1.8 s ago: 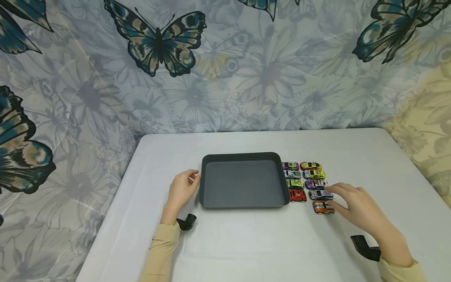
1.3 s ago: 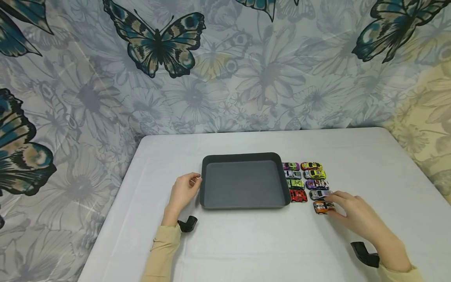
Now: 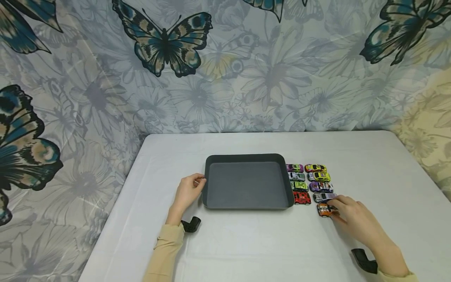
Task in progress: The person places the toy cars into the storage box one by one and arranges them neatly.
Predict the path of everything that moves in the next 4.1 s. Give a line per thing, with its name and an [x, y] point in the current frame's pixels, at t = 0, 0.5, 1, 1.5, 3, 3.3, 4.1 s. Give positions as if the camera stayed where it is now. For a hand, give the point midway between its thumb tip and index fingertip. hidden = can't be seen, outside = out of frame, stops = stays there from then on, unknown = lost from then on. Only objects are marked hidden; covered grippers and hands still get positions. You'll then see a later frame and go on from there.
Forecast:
orange and white toy car: [328, 210] [328, 210] [326, 207] [321, 188] [267, 163] [259, 161] [237, 161]
right hand: [337, 211] [337, 212] [335, 208] [327, 188] [274, 164] [266, 162] [244, 163]

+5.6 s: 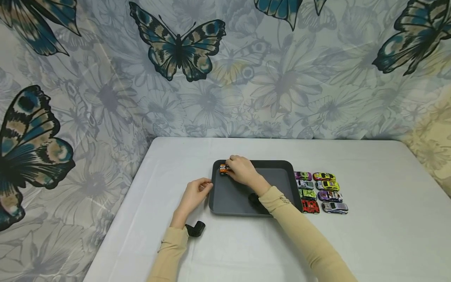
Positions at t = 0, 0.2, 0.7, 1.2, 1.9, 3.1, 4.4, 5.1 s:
right hand: [233, 169] [232, 170] [231, 170] [232, 170] [231, 170] [246, 165] [306, 180] [335, 197]

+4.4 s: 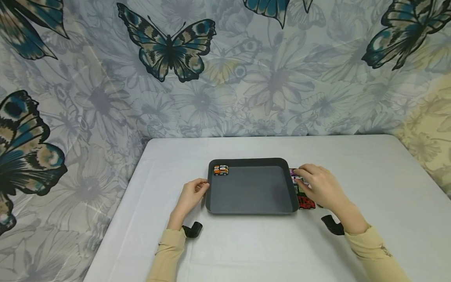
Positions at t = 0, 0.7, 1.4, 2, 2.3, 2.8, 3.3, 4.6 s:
silver toy car: [329, 203] [329, 203] [329, 203] [330, 202] [330, 202] [328, 203] [327, 201] [299, 173]
right hand: [300, 177] [329, 192] [332, 200] [337, 204] [337, 204] [333, 203] [335, 203] [306, 177]

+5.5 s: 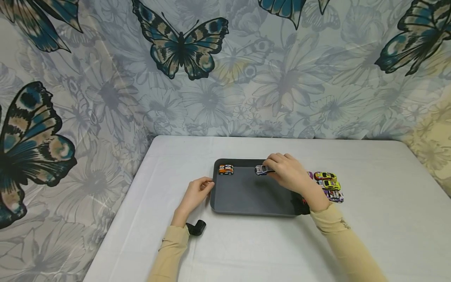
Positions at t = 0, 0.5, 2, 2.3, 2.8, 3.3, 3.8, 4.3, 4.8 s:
silver toy car: [266, 170] [247, 171] [228, 176] stops
right hand: [272, 171] [255, 172] [234, 176] [232, 177] [231, 176] [230, 177] [230, 178] [232, 174] [246, 169]

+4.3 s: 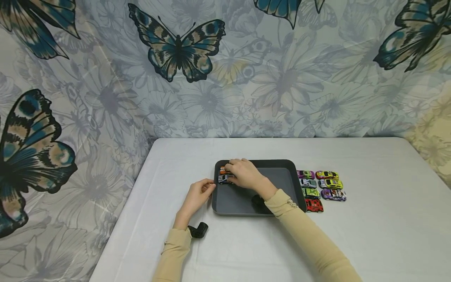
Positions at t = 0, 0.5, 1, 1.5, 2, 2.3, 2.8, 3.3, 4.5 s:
right hand: [232, 175] [247, 170] [268, 167] [293, 170] [314, 179] [323, 186] [338, 192] [341, 194] [344, 196]

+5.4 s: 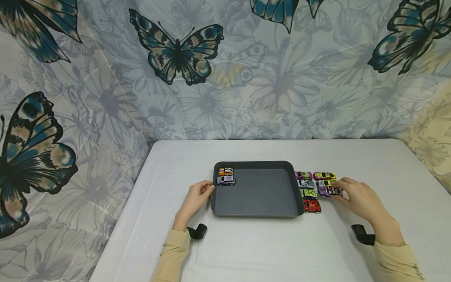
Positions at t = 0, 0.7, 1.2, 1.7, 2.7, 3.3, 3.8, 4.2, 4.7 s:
purple and white toy car: [330, 191] [320, 184] [309, 179] [293, 178] [258, 178] [243, 183] [233, 185] [229, 185] [226, 187]
right hand: [340, 193] [328, 186] [316, 182] [301, 179] [265, 180] [250, 184] [242, 188] [237, 188] [235, 189]

